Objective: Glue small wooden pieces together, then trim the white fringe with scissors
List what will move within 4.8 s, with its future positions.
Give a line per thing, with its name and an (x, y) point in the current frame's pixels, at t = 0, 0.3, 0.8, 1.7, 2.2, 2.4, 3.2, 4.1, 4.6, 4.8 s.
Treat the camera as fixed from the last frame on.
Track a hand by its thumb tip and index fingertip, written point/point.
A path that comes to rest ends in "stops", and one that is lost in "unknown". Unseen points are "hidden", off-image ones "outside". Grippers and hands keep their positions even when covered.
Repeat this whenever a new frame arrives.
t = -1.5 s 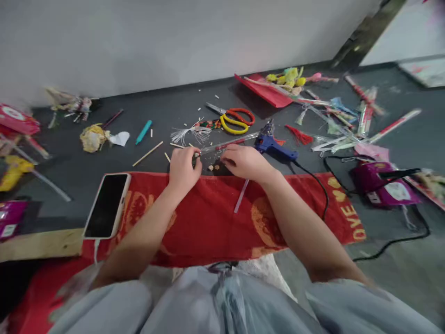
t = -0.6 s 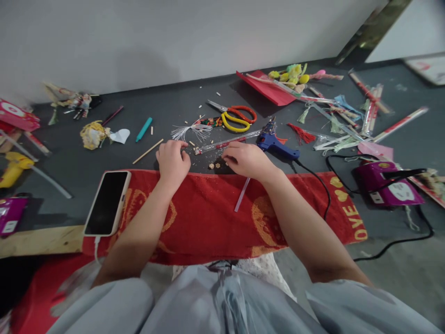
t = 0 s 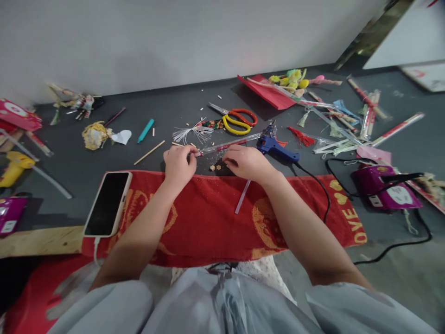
left hand: (192, 154)/(198, 153) (193, 156)/(199, 154) (194, 157)/(198, 154) (191, 162)/(201, 165) (187, 154)/(192, 154) (189, 153)/(192, 153) (190, 154)/(196, 155) (192, 152)/(196, 150) (190, 127)/(193, 128) (194, 127)/(194, 128)
right hand: (228, 161)/(224, 164) (229, 161)/(224, 164) (228, 161)/(224, 164) (229, 161)/(224, 165) (229, 160)/(225, 165) (229, 160)/(224, 165) (228, 160)/(224, 165) (227, 149)/(231, 156) (225, 149)/(228, 153) (225, 149)/(227, 153)

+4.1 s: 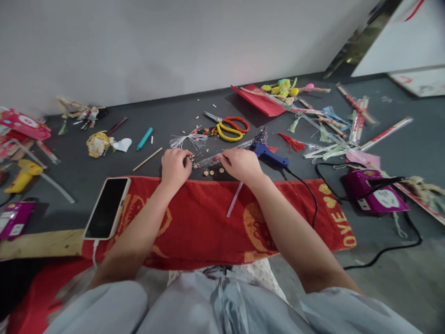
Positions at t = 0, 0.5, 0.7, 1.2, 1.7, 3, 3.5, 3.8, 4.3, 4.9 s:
blue hot glue gun: (263, 151) (263, 151) (263, 151) (263, 151) (263, 151) (263, 151) (259, 149) (260, 149) (265, 138) (272, 128)
small bundle of wooden pieces: hidden hidden hidden hidden (202, 163) (207, 160) (198, 156) (199, 156) (199, 157) (195, 155)
long clear plastic sleeve with red print: (216, 158) (216, 158) (216, 158) (216, 158) (216, 158) (216, 158) (216, 158) (216, 158) (229, 149) (228, 144)
left hand: (188, 158)/(192, 156) (186, 135)/(189, 136) (190, 134)/(191, 136) (180, 133)/(182, 133) (209, 157)/(205, 158) (210, 163)/(205, 165) (201, 158)/(192, 162) (201, 159)/(194, 162) (201, 159)/(197, 159) (198, 156)/(194, 159)
right hand: (220, 155)/(225, 162) (218, 155)/(222, 159) (218, 155)/(222, 159) (218, 156)/(222, 160) (210, 161)/(206, 152) (210, 164)/(207, 158) (269, 147)/(267, 141) (267, 157)/(273, 147) (265, 147)/(271, 139) (268, 131)/(267, 136)

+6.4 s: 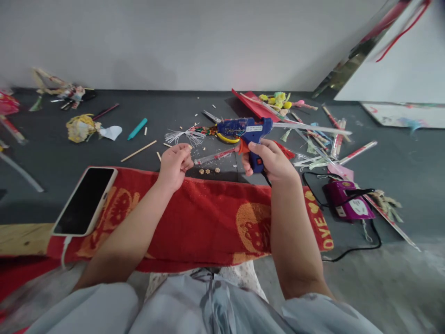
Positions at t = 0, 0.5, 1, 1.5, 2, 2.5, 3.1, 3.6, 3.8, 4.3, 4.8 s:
blue hot glue gun: (249, 133) (238, 141) (237, 141) (236, 141) (237, 140) (238, 141) stops
right hand: (246, 143)/(246, 153) (237, 154)/(238, 164) (236, 155)/(239, 164) (233, 156)/(239, 164) (235, 155)/(240, 163) stops

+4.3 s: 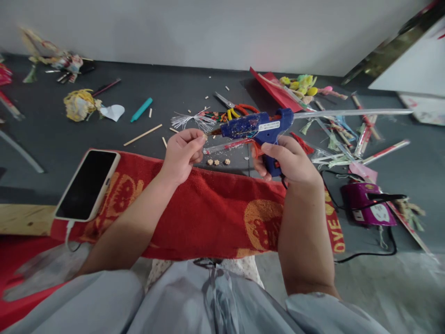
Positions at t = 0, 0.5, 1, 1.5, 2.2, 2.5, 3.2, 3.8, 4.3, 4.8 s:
blue hot glue gun: (262, 128) (260, 129) (260, 129) (283, 117) (276, 140) (275, 146) stops
small bundle of wooden pieces: (206, 136) (205, 136) (206, 137) (205, 136) (205, 137) (203, 136) (204, 136) (206, 138) (216, 148) (218, 150)
left hand: (205, 139)/(202, 142) (205, 137)/(201, 142) (207, 139)/(202, 141) (205, 137)/(202, 140) (207, 140)/(202, 141) (206, 138)/(201, 140) (204, 138)/(201, 139) (207, 140)/(203, 142) (218, 150)/(213, 152) (222, 151)/(216, 151)
right hand: (256, 146)/(260, 155) (256, 148)/(259, 157) (256, 148)/(258, 157) (269, 137)/(273, 143) (274, 147)/(281, 132) (267, 125)/(261, 126) (259, 125)/(254, 126) (251, 125)/(251, 125) (229, 150)/(239, 137) (223, 152)/(230, 142)

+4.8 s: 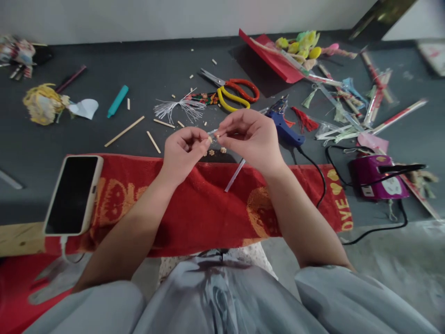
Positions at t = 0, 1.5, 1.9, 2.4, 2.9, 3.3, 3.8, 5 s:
right hand: (215, 142)/(222, 129) (214, 135)/(217, 134) (211, 139)/(211, 135) (210, 141)/(211, 137) (210, 141)/(212, 138) (212, 136)/(213, 137) (209, 141)/(214, 141) (210, 140)/(215, 141)

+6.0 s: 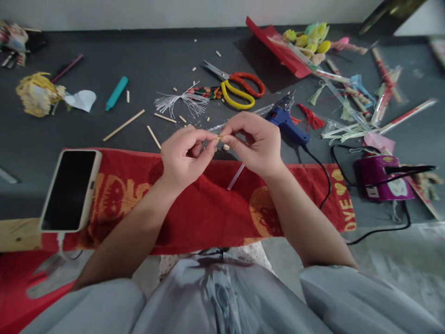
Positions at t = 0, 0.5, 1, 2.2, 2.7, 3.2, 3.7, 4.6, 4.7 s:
small bundle of wooden pieces: (219, 138) (222, 130) (220, 134) (219, 133) (223, 140) (223, 141) (213, 131) (213, 135) (215, 137)
left hand: (219, 139)/(218, 144) (217, 128)/(216, 127) (219, 135)/(219, 135) (214, 136)/(217, 133) (218, 143)/(222, 138) (219, 144)/(223, 141) (211, 134)/(211, 131) (219, 135)/(205, 142) (220, 136)/(204, 144)
right hand: (219, 140)/(221, 142) (224, 132)/(226, 135) (226, 137)/(223, 137) (225, 131)/(225, 130) (228, 127)/(221, 142) (222, 134)/(226, 141) unknown

